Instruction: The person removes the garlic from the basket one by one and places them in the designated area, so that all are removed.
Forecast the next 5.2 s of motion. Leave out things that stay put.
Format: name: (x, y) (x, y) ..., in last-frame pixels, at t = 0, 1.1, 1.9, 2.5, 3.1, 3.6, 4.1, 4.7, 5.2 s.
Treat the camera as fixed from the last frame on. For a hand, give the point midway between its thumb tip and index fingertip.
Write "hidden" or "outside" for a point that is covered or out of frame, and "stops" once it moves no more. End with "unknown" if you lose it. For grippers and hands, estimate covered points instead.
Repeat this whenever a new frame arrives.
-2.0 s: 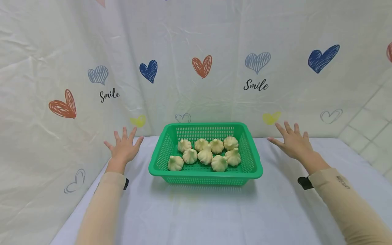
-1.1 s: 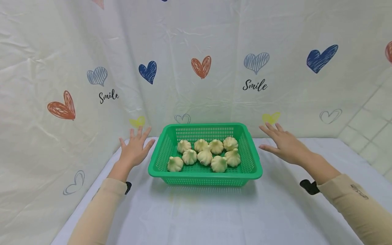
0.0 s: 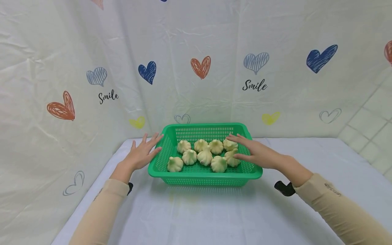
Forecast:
white garlic bulb: (232, 159) (232, 159) (232, 159) (231, 159) (231, 160) (230, 159) (231, 154) (236, 150) (248, 146)
right hand: (236, 148) (233, 158) (232, 158) (233, 158) (234, 158) (234, 160) (235, 156) (238, 152) (250, 148)

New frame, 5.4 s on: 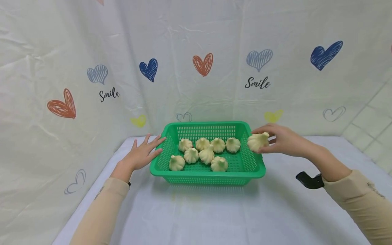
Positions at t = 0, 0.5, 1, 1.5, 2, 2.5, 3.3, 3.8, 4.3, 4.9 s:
white garlic bulb: (258, 142) (273, 141) (289, 140) (303, 142) (310, 144) (314, 149) (313, 152) stops
right hand: (260, 144) (276, 142) (292, 139) (309, 140) (317, 144) (323, 147) (323, 150) (324, 151) (329, 151) (335, 140)

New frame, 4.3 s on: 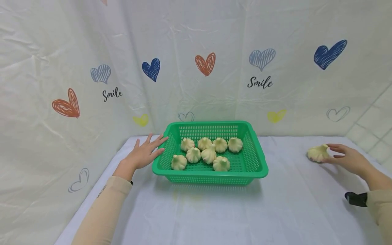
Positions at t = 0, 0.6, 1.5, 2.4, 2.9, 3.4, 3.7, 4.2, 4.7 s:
right hand: (333, 152) (339, 140) (302, 136) (251, 144) (235, 156) (231, 163) (228, 164) stops

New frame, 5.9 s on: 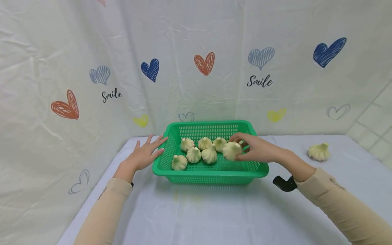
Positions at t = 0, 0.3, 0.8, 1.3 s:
white garlic bulb: (232, 151) (239, 149) (255, 142) (287, 139)
right hand: (237, 152) (244, 150) (261, 142) (294, 138)

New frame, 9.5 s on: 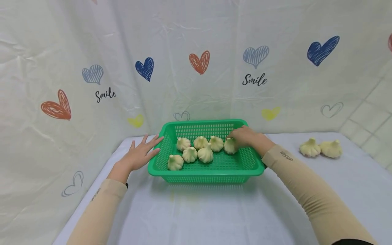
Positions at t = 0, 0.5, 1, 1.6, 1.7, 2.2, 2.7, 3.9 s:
white garlic bulb: (231, 146) (230, 146) (229, 148) (231, 145) (231, 145) (236, 142) (246, 138) (300, 134)
right hand: (235, 145) (235, 146) (233, 149) (235, 145) (236, 145) (242, 143) (251, 138) (307, 133)

